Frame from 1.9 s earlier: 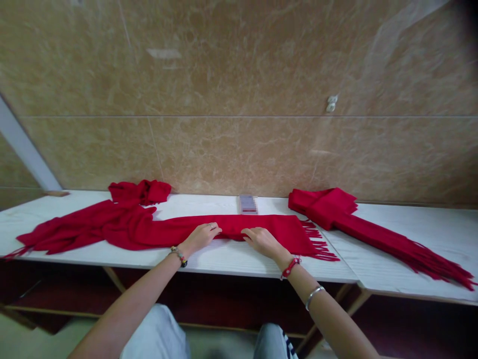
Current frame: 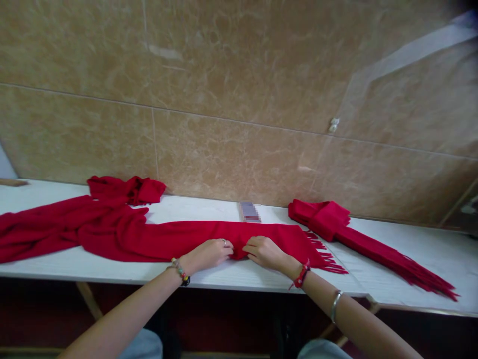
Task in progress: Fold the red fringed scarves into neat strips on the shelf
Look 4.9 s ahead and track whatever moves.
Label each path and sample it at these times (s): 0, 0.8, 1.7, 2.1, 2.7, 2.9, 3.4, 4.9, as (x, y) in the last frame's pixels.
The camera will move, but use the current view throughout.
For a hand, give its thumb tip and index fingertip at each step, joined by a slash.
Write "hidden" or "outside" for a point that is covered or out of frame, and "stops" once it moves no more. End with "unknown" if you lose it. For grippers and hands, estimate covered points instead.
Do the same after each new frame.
long red fringed scarf: (179, 238) (191, 234) (187, 236) (184, 236) (179, 234) (174, 236) stops
left hand: (230, 256)/(235, 258) (229, 258)/(238, 251) (244, 243)/(240, 231) (234, 238)/(222, 225) (218, 230)/(209, 221) (216, 232)/(208, 222) unknown
right hand: (249, 254)/(245, 254) (254, 264)/(242, 250) (247, 246)/(244, 232) (271, 239)/(266, 231) (286, 238)/(282, 235) (263, 234)/(263, 223) (250, 244)/(245, 232) (246, 251)/(238, 247)

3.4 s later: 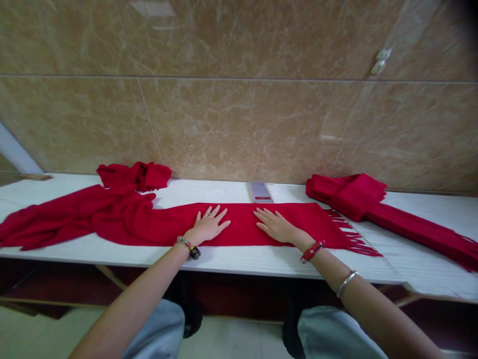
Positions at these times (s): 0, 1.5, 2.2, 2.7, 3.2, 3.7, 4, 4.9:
long red fringed scarf: (179, 221) (177, 221) (174, 220) (170, 218) (163, 228) (169, 228) (169, 228) (172, 232)
right hand: (259, 225)/(253, 213) (254, 235)/(245, 230) (252, 232)/(251, 234) (232, 238)/(228, 236) (207, 238)/(196, 235) (208, 239)/(195, 235) (208, 240)/(195, 235) (201, 246)/(191, 238)

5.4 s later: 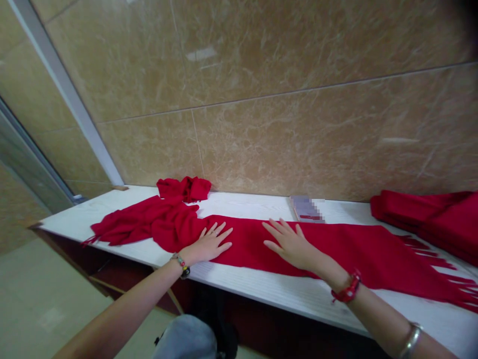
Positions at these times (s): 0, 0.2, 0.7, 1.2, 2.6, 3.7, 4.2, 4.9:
long red fringed scarf: (211, 231) (209, 231) (217, 232) (216, 232) (231, 238) (305, 237) (321, 250) (326, 240)
left hand: (230, 246)/(233, 231) (229, 245)/(232, 230) (241, 238)/(242, 226) (252, 239)/(249, 226) (269, 222)/(270, 224) (360, 184)/(364, 185) (396, 221)/(396, 218) (402, 284)/(394, 259)
right hand: (266, 245)/(263, 226) (302, 249)/(294, 233) (350, 243)/(341, 229) (368, 258)/(354, 248) (285, 267)/(280, 267) outside/(443, 230) outside/(456, 278) outside/(461, 285)

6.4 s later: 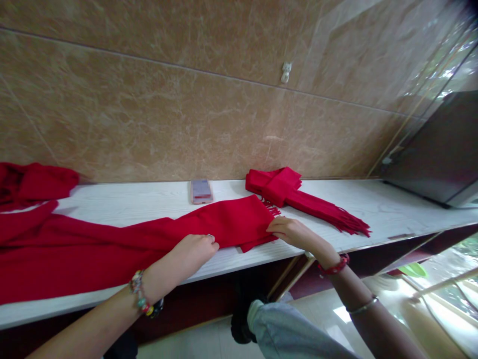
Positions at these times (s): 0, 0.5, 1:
long red fringed scarf: (168, 236) (159, 253) (127, 261)
left hand: (207, 248)/(217, 252) (176, 228)/(185, 221) (53, 257)/(68, 248)
right hand: (274, 231)/(266, 234) (234, 229)/(229, 227) (167, 237)/(165, 238)

